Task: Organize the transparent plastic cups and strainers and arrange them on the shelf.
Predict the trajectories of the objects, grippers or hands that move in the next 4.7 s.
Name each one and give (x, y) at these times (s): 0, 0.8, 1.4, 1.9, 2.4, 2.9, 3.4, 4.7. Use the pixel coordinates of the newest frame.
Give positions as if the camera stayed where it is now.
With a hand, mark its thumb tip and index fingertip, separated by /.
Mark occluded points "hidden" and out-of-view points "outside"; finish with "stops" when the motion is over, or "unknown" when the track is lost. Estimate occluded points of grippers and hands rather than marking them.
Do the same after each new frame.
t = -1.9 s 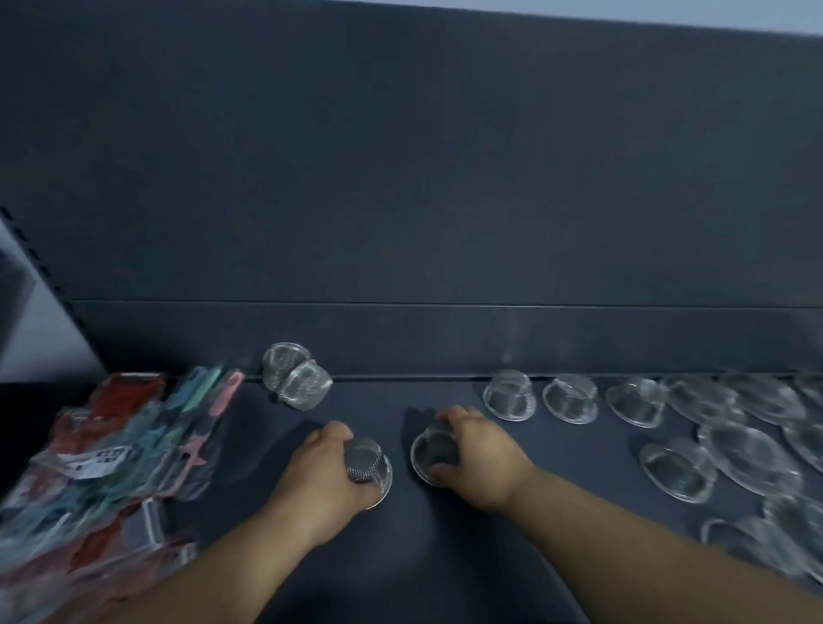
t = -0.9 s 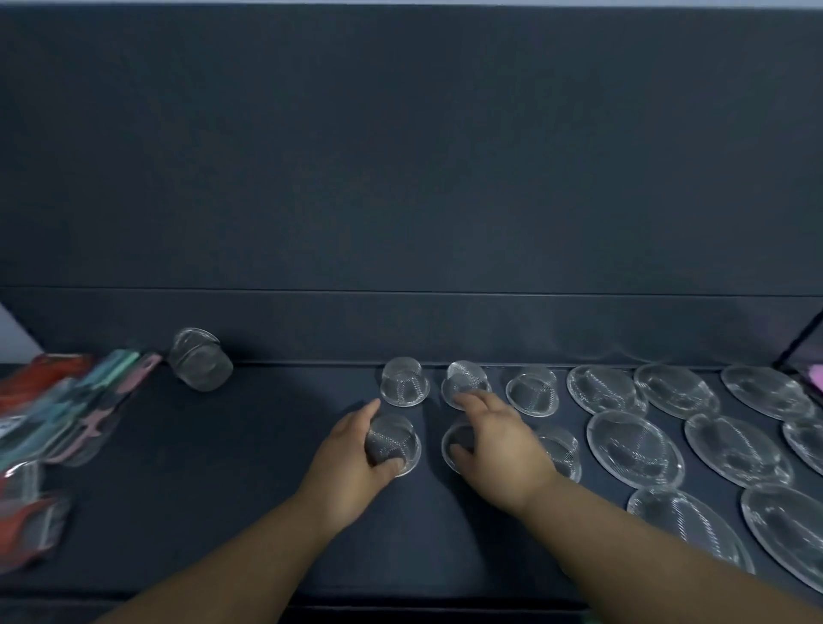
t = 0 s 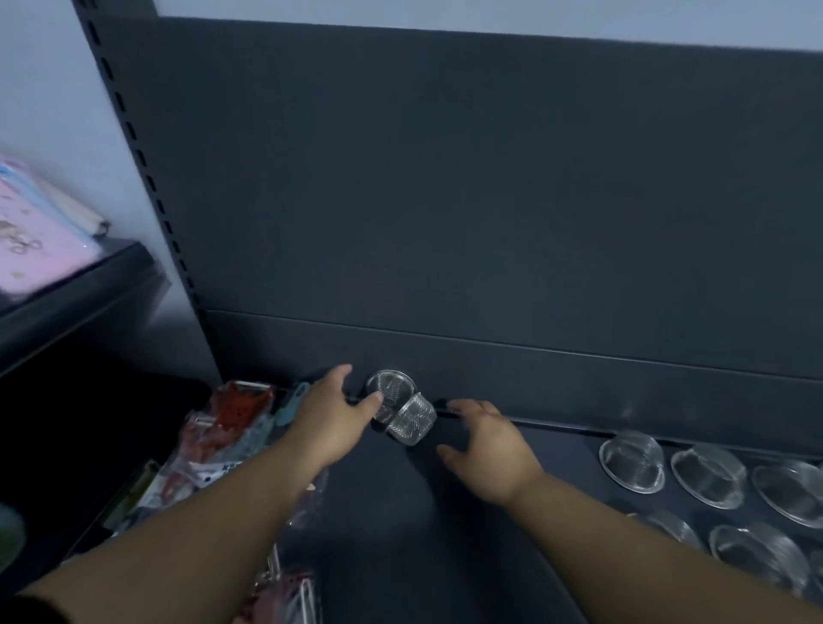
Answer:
small mesh cup strainer: (390, 392) (401, 401) (414, 471) (558, 584) outside outside outside outside
small mesh cup strainer: (411, 419) (459, 429) (479, 486) (659, 563) outside outside outside outside
left hand: (380, 395)/(346, 367) (419, 401)/(382, 386) (431, 479)/(417, 422) (591, 607)/(548, 513) outside outside/(730, 623) outside outside
right hand: (437, 446)/(445, 398) (447, 452)/(458, 401) (468, 494)/(471, 436) (665, 594)/(655, 499) outside outside outside outside

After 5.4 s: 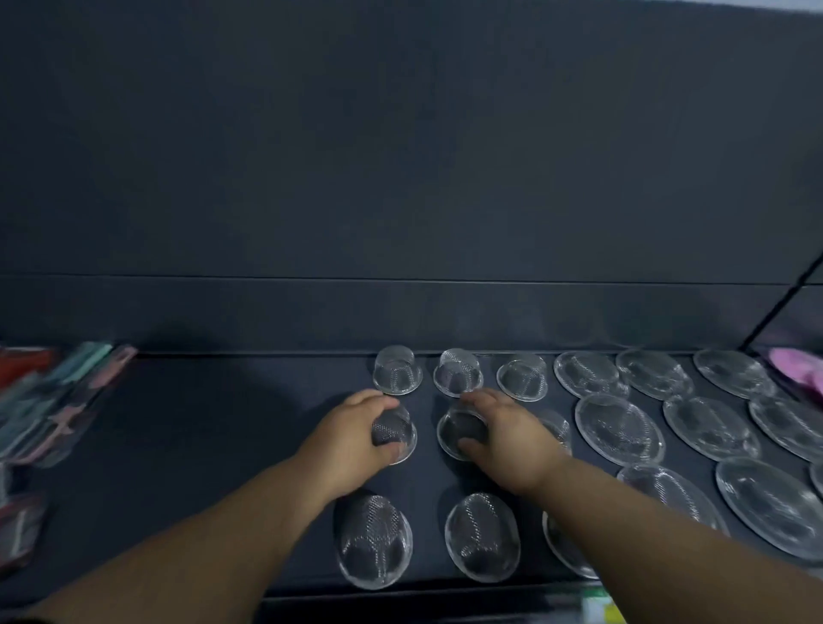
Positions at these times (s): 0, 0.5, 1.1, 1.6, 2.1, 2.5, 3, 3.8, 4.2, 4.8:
small mesh cup strainer: (392, 434) (382, 441) (375, 436) stops
small mesh cup strainer: (396, 369) (396, 369) (390, 372) (381, 370) (373, 369) stops
small mesh cup strainer: (458, 372) (458, 372) (435, 376) (439, 371) stops
left hand: (403, 443)/(400, 396) (400, 419)/(388, 371) (389, 367)/(393, 338) (391, 362)/(384, 328) (541, 416)/(527, 371) (568, 443)/(542, 392) (564, 431)/(536, 377) (533, 549)/(510, 475) (494, 436)/(470, 383) (490, 437)/(478, 381)
right hand: (461, 440)/(458, 390) (432, 426)/(445, 378) (437, 376)/(431, 342) (451, 359)/(448, 325) (574, 380)/(555, 372) (550, 381)/(533, 345) (545, 374)/(527, 344) (562, 514)/(560, 483) (546, 440)/(551, 386) (546, 445)/(542, 382)

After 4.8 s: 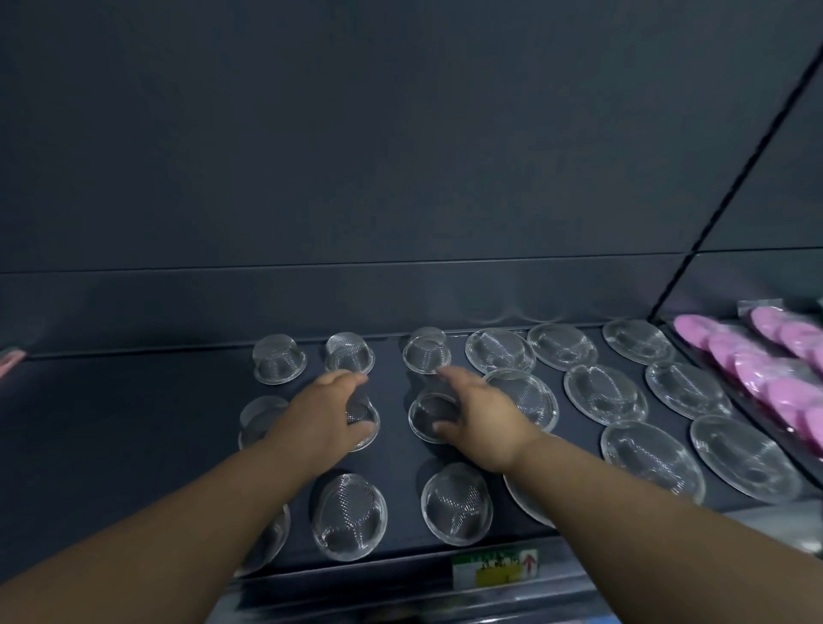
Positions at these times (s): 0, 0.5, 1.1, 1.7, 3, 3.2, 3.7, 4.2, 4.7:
wide mesh sink strainer: (534, 495) (534, 495) (558, 474) (553, 479) (543, 486) (543, 486) (543, 486) (543, 486) (539, 476)
wide mesh sink strainer: (652, 463) (652, 463) (666, 471) (674, 469) (659, 470) (659, 470) (659, 470) (659, 470) (644, 468)
left hand: (375, 418)/(369, 364) (524, 437)/(515, 375) (598, 486)/(567, 429) (603, 456)/(564, 406) (532, 360)/(500, 326) (520, 361)/(494, 326) (517, 354)/(492, 320) (580, 420)/(543, 389) (599, 480)/(569, 427)
right hand: (434, 423)/(435, 361) (609, 402)/(611, 376) (669, 485)/(638, 424) (665, 454)/(648, 411) (578, 356)/(571, 329) (563, 352)/(556, 323) (571, 346)/(566, 319) (623, 398)/(621, 371) (656, 478)/(631, 429)

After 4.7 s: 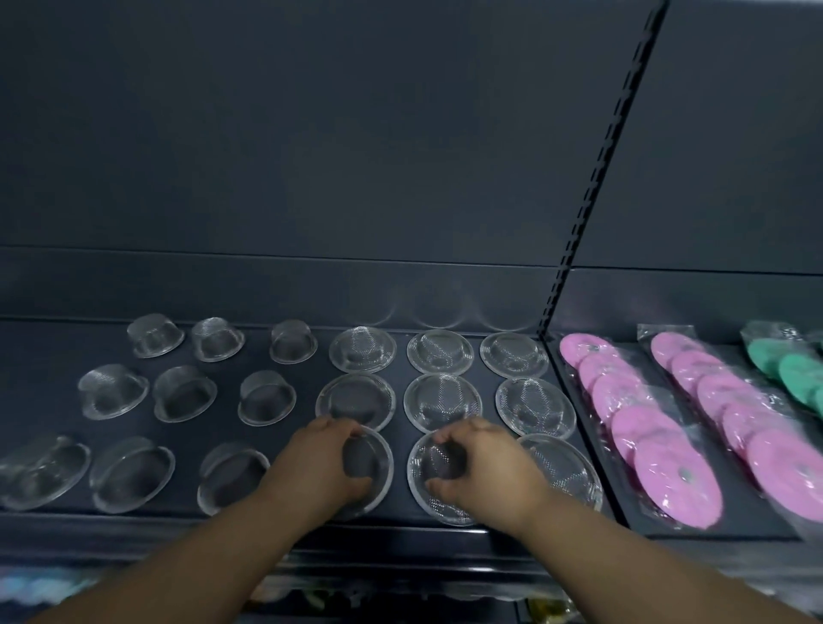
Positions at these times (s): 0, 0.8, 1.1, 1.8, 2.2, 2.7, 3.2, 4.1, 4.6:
wide mesh sink strainer: (350, 471) (325, 461) stops
wide mesh sink strainer: (450, 476) (454, 478) (445, 475) (429, 486) (429, 486) (429, 486) (429, 486) (429, 486) (439, 473)
wide mesh sink strainer: (561, 473) (547, 479) (542, 479) stops
left hand: (372, 477)/(368, 424) (487, 500)/(480, 429) (471, 491)/(473, 433) (470, 409)/(458, 362) (466, 410)/(460, 369) (480, 398)/(460, 357) (462, 349)/(448, 314) (474, 389)/(457, 353) (489, 477)/(465, 415)
right hand: (423, 482)/(429, 433) (530, 492)/(541, 438) (530, 493)/(535, 439) (519, 413)/(527, 373) (516, 416)/(521, 374) (513, 398)/(524, 359) (500, 356)/(507, 327) (528, 386)/(531, 358) (524, 498)/(517, 434)

